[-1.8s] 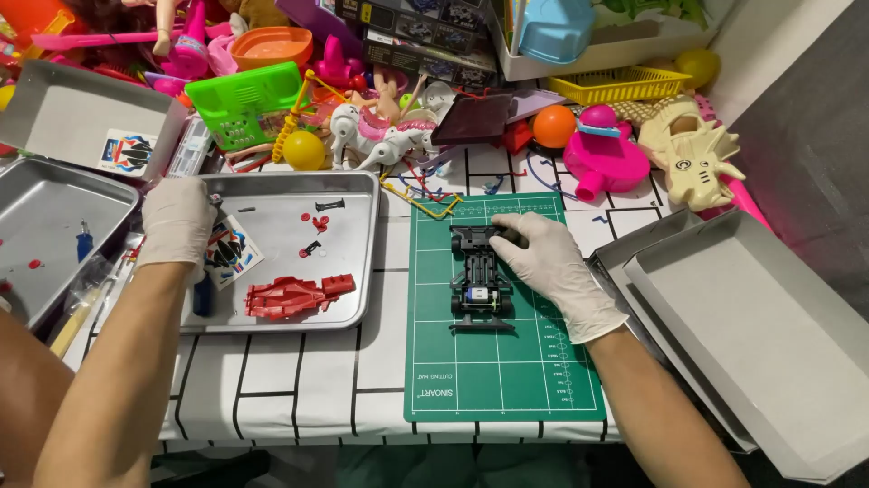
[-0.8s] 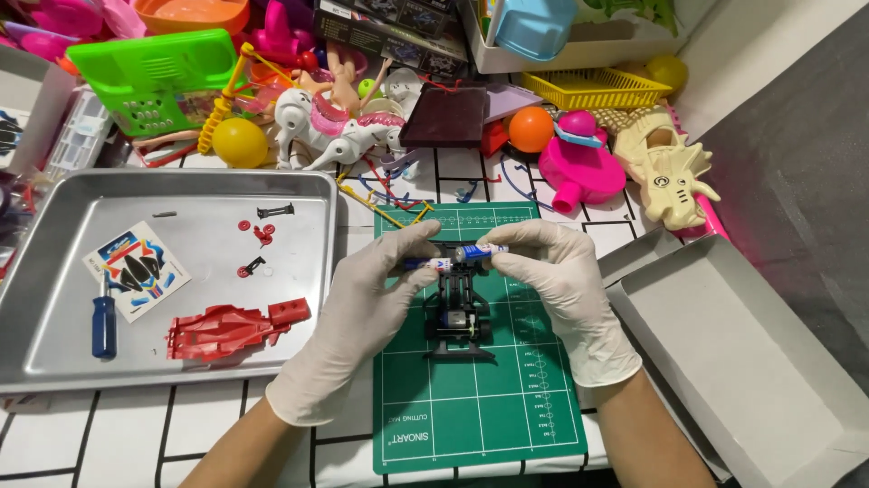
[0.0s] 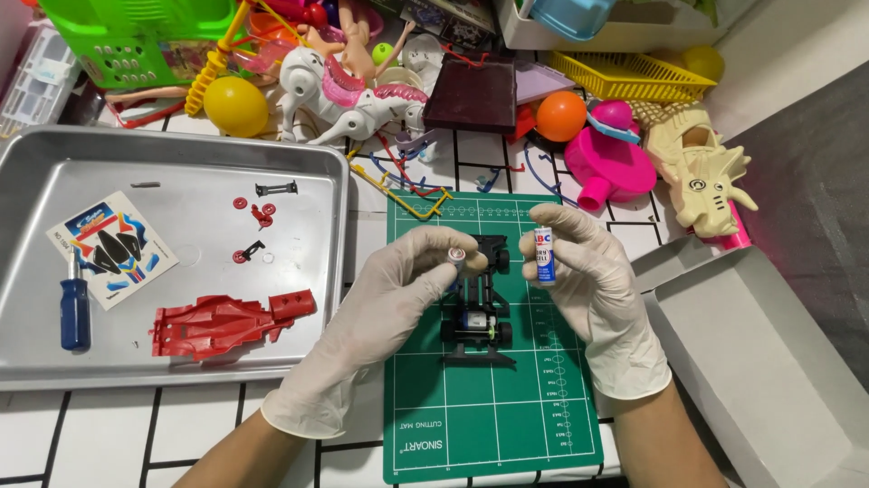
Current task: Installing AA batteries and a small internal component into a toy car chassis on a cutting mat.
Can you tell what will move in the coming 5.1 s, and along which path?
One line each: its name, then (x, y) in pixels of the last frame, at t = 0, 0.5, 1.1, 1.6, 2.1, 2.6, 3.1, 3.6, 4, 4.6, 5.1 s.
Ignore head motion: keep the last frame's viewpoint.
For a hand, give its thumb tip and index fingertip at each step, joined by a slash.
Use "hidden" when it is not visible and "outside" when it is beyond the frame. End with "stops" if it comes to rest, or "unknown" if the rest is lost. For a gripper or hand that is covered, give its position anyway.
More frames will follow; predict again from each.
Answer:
blue and white AA battery: (545, 255) (522, 248) (498, 262) (487, 269) (471, 287) (465, 285) stops
left hand: (461, 265)/(480, 243) (427, 273)/(443, 281) (436, 305)/(438, 299) (439, 311)/(436, 304) (440, 306)/(430, 314) stops
right hand: (552, 244)/(535, 211) (520, 246)/(525, 211) (498, 268)/(501, 241) (491, 277)/(489, 262) (479, 296)/(469, 289) (473, 297)/(463, 296) (466, 309)/(458, 298) (468, 302)/(459, 298) (469, 293)/(460, 296) (482, 286)/(458, 300) (480, 290)/(459, 304)

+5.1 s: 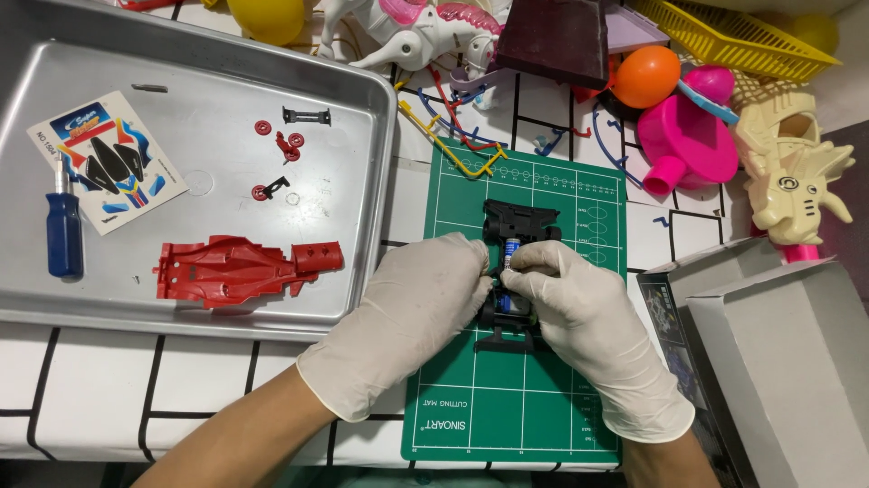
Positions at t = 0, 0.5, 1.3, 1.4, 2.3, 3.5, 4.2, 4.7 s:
blue and white AA battery: hidden hidden hidden hidden hidden (551, 275) (597, 240) (576, 247)
left hand: (483, 276)/(466, 293) (485, 280)/(468, 291) (482, 282)/(466, 288) (483, 280)/(469, 289) (496, 252)/(510, 213) (574, 285)/(542, 248) (513, 287)/(522, 276) (506, 279)/(518, 274)
right hand: (529, 272)/(504, 284) (529, 267)/(513, 268) (518, 273)/(514, 269) (514, 273)/(511, 268) (516, 276)/(517, 275) (550, 304)/(563, 269) (583, 255)/(609, 202) (568, 261)/(583, 213)

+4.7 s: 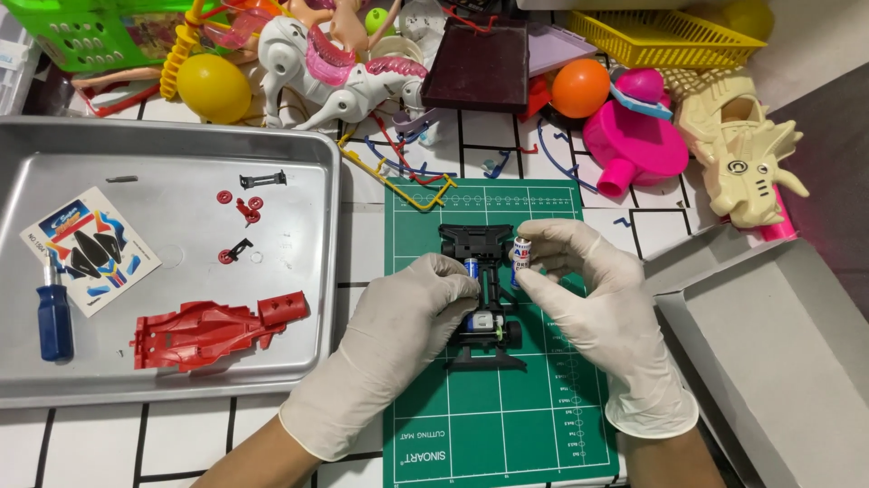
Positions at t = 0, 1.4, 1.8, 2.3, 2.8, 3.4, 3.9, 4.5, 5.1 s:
blue and white AA battery: (520, 262) (486, 286) (484, 286) (484, 284) (489, 280) (486, 279) (491, 288) stops
left hand: (469, 299)/(480, 293) (444, 307)/(471, 305) (444, 308)/(477, 306) (444, 307)/(475, 303) (487, 308)/(455, 249) (516, 305)/(491, 257) (507, 305)/(492, 282) (519, 307)/(503, 289) (516, 308)/(499, 284)
right hand: (515, 276)/(520, 228) (485, 285)/(482, 255) (489, 278)/(481, 266) (490, 278)/(487, 257) (498, 287)/(517, 224) (505, 288)/(539, 192) (516, 273)/(532, 190) (494, 277)/(507, 203) (484, 274)/(507, 207)

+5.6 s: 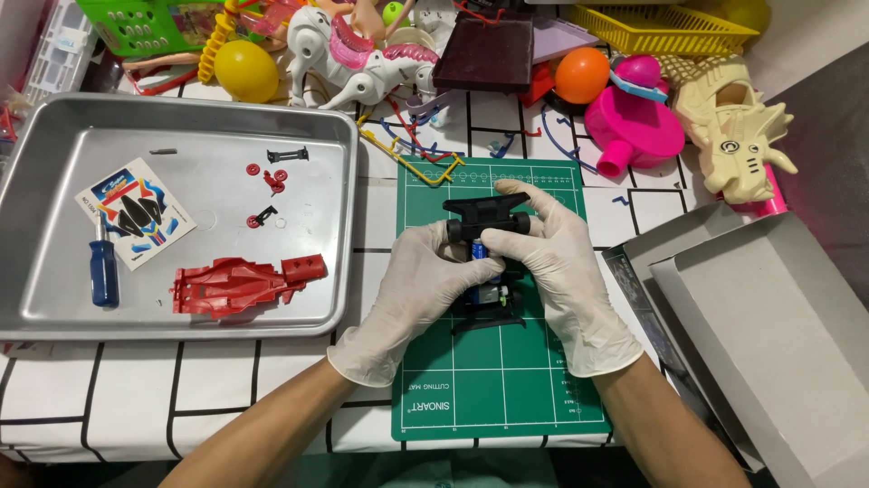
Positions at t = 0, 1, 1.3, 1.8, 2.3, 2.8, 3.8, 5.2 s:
black toy car chassis: (487, 260) (494, 263) (493, 265) (494, 266) (515, 246) (509, 244) (509, 228) (502, 231)
blue and white AA battery: (479, 253) (489, 255) (488, 258) (488, 257) (509, 247) (500, 243) (503, 227) (494, 228)
blue and white AA battery: (497, 255) (505, 257) (503, 259) (503, 260) (524, 251) (516, 243) (519, 230) (509, 233)
left hand: (513, 269)/(501, 248) (519, 277)/(507, 261) (516, 276)/(506, 264) (510, 280)/(498, 263) (516, 295)/(508, 252) (517, 292)/(505, 256) (513, 274)/(505, 241) (512, 255)/(509, 243)
right hand: (474, 239)/(496, 184) (495, 228)/(509, 178) (496, 229)/(508, 187) (485, 236)/(506, 179) (518, 215)/(533, 166) (497, 272)/(550, 146) (501, 262)/(516, 187) (498, 243)/(502, 205)

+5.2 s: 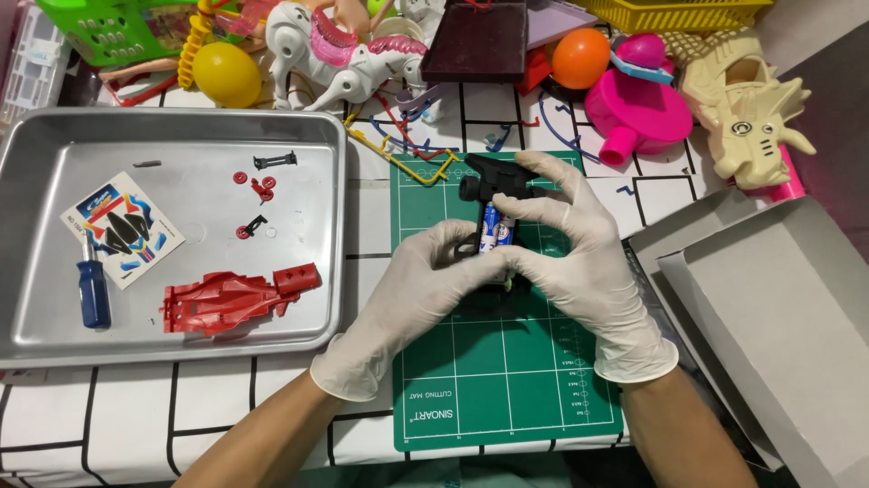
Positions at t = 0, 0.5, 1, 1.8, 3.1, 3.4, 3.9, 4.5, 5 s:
black toy car chassis: (497, 232) (486, 243) (487, 244) (491, 248) (494, 255) (491, 257) (470, 235) (464, 237) (454, 224)
blue and white AA battery: (489, 229) (477, 231) (478, 235) (484, 240) (485, 247) (482, 248) (461, 230) (456, 230) (444, 215)
blue and white AA battery: (505, 233) (494, 236) (495, 238) (501, 241) (504, 247) (500, 248) (477, 227) (470, 227) (460, 211)
left hand: (509, 257)/(507, 242) (491, 244)/(490, 239) (492, 249)/(495, 238) (501, 256)/(502, 243) (506, 266)/(504, 248) (503, 266)/(496, 254) (485, 239)/(478, 225) (479, 238)/(469, 233) (484, 216)/(465, 216)
right hand: (494, 245)/(496, 204) (515, 232)/(504, 184) (505, 254)/(530, 149) (511, 253)/(534, 147) (508, 251)/(538, 147) (508, 252)/(532, 150) (473, 282)/(496, 167) (458, 279)/(501, 153) (490, 248)/(494, 197)

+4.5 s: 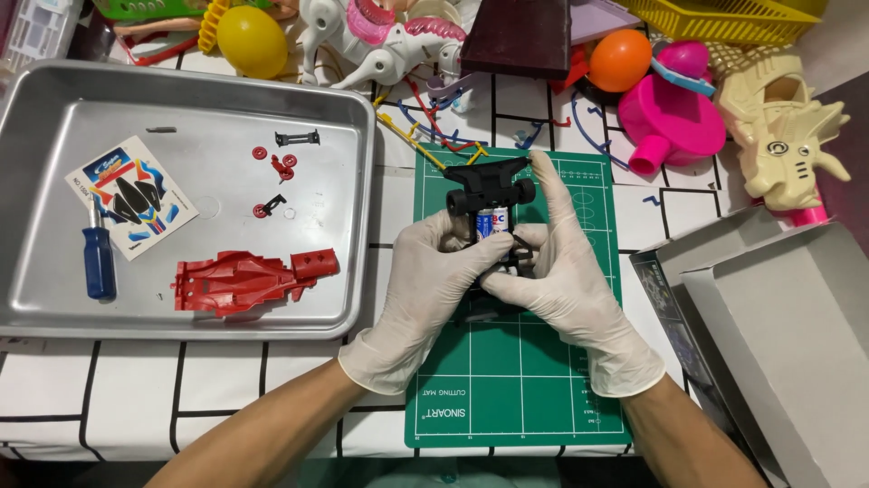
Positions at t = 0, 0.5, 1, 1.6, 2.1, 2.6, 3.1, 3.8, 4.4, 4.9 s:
blue and white AA battery: (485, 228) (476, 212) (475, 208) (482, 215) (485, 213) (484, 211) (495, 221) (484, 214) (487, 224) (490, 233)
blue and white AA battery: (500, 226) (493, 209) (492, 210) (497, 220) (500, 214) (499, 221) (508, 226) (496, 226) (497, 238) (504, 235)
left hand: (510, 238)/(497, 232) (520, 216)/(496, 214) (501, 211)/(486, 220) (509, 209)/(488, 223) (512, 213)/(491, 220) (509, 217)/(491, 226) (508, 226)/(494, 235) (496, 215)/(486, 225) (505, 222)/(492, 235) (492, 220)/(502, 227)
right hand: (484, 278)/(538, 152) (521, 250)/(529, 197) (489, 287)/(487, 240) (489, 277)/(493, 254) (492, 269)/(497, 247) (494, 261)/(489, 248) (495, 270)/(498, 267) (496, 263)/(489, 251) (485, 269)/(482, 270) (496, 251)/(499, 198)

